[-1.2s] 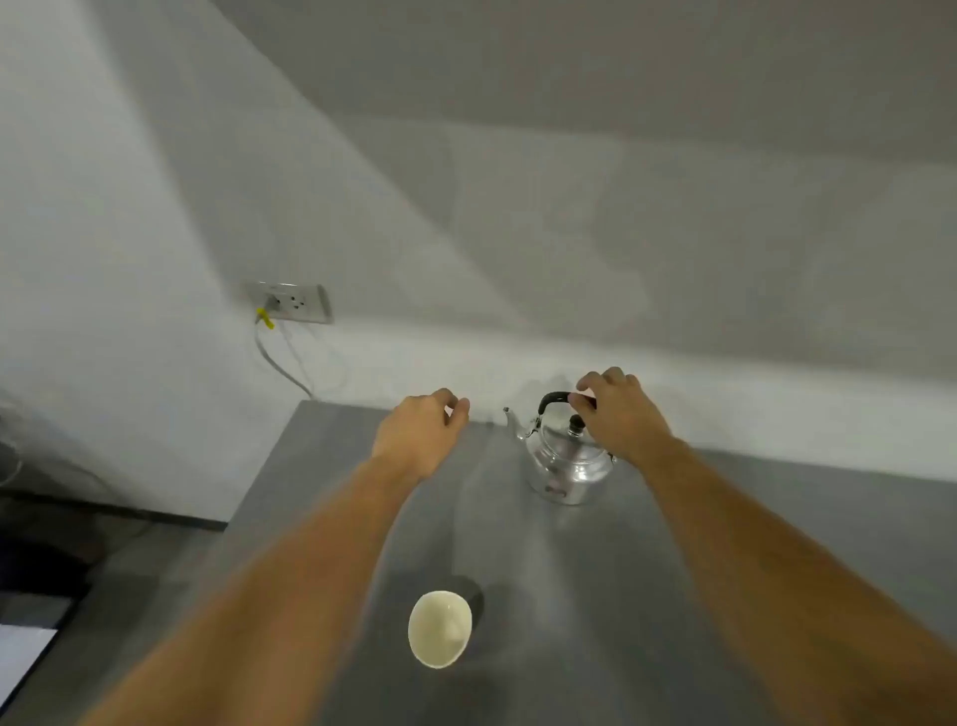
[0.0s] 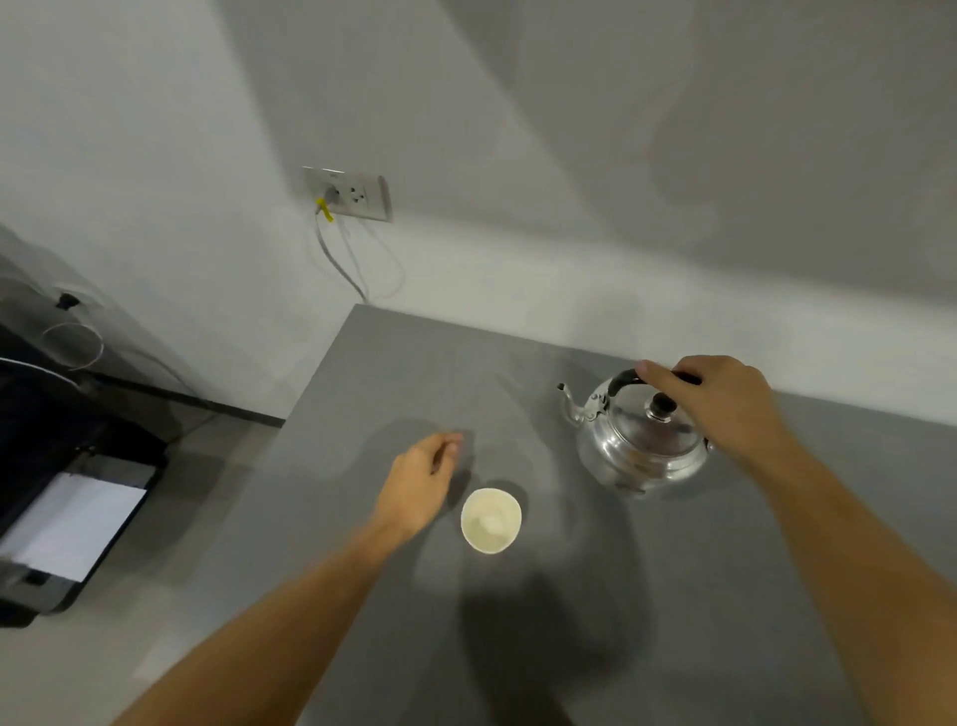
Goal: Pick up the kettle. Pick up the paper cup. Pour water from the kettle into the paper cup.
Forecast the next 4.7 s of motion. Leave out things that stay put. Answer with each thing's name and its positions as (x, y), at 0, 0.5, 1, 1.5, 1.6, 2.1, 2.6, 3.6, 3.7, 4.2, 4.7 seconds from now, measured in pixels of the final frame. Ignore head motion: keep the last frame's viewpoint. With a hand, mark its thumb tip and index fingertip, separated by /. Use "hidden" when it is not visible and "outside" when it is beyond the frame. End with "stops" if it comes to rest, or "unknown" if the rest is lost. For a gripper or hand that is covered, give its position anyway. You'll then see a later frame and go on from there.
silver metal kettle: (641, 439) (633, 524) (618, 541) (617, 534) (620, 533) (619, 530) (623, 529) (627, 518) stops
left hand: (451, 447)/(461, 442) (477, 548)/(481, 489) (509, 569)/(501, 494) (511, 561)/(507, 498) stops
right hand: (642, 361)/(671, 405) (621, 445)/(662, 484) (575, 477)/(597, 495) (549, 476)/(595, 500) (547, 476)/(586, 492) (527, 470)/(583, 490) (525, 472)/(581, 488) (521, 474)/(575, 488) stops

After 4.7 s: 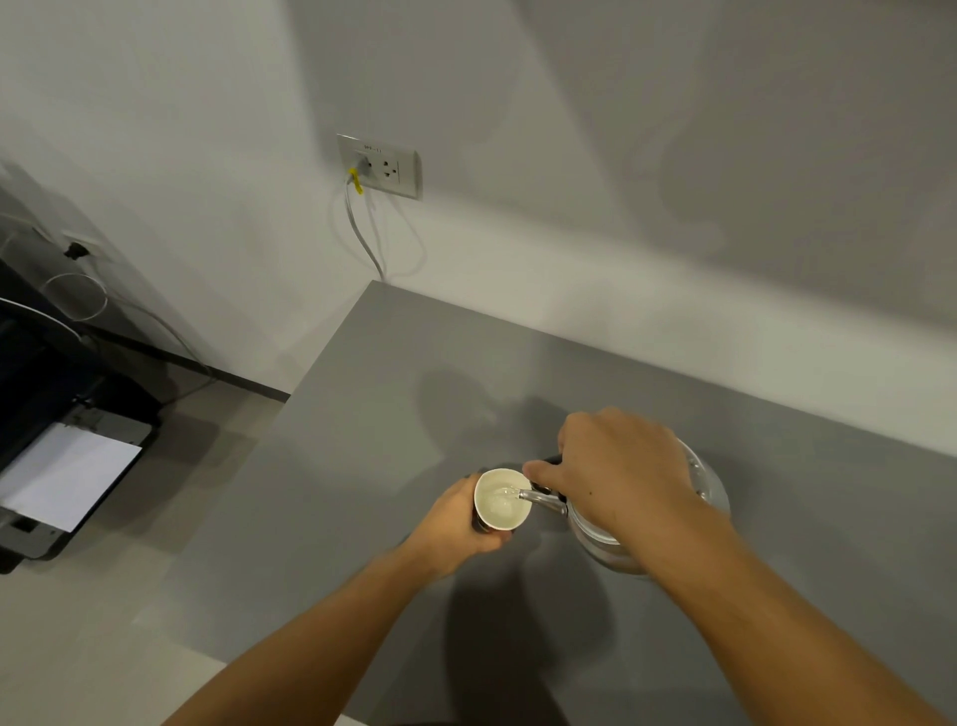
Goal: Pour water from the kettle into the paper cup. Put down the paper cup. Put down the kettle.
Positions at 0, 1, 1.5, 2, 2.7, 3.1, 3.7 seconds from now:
silver metal kettle: (643, 503) (646, 502) (635, 553) (659, 581) (670, 416) (652, 375) (644, 367)
left hand: (513, 537)/(510, 482) (514, 536)/(507, 480) (509, 537)/(507, 481) (476, 511)/(486, 489) (500, 384)/(502, 384) (523, 356)/(523, 358) (527, 351)/(529, 348)
right hand: (538, 456)/(588, 466) (542, 452)/(592, 467) (564, 461)/(620, 499) (611, 477)/(668, 534) (671, 335)/(710, 390) (662, 303)/(685, 344) (652, 297)/(667, 338)

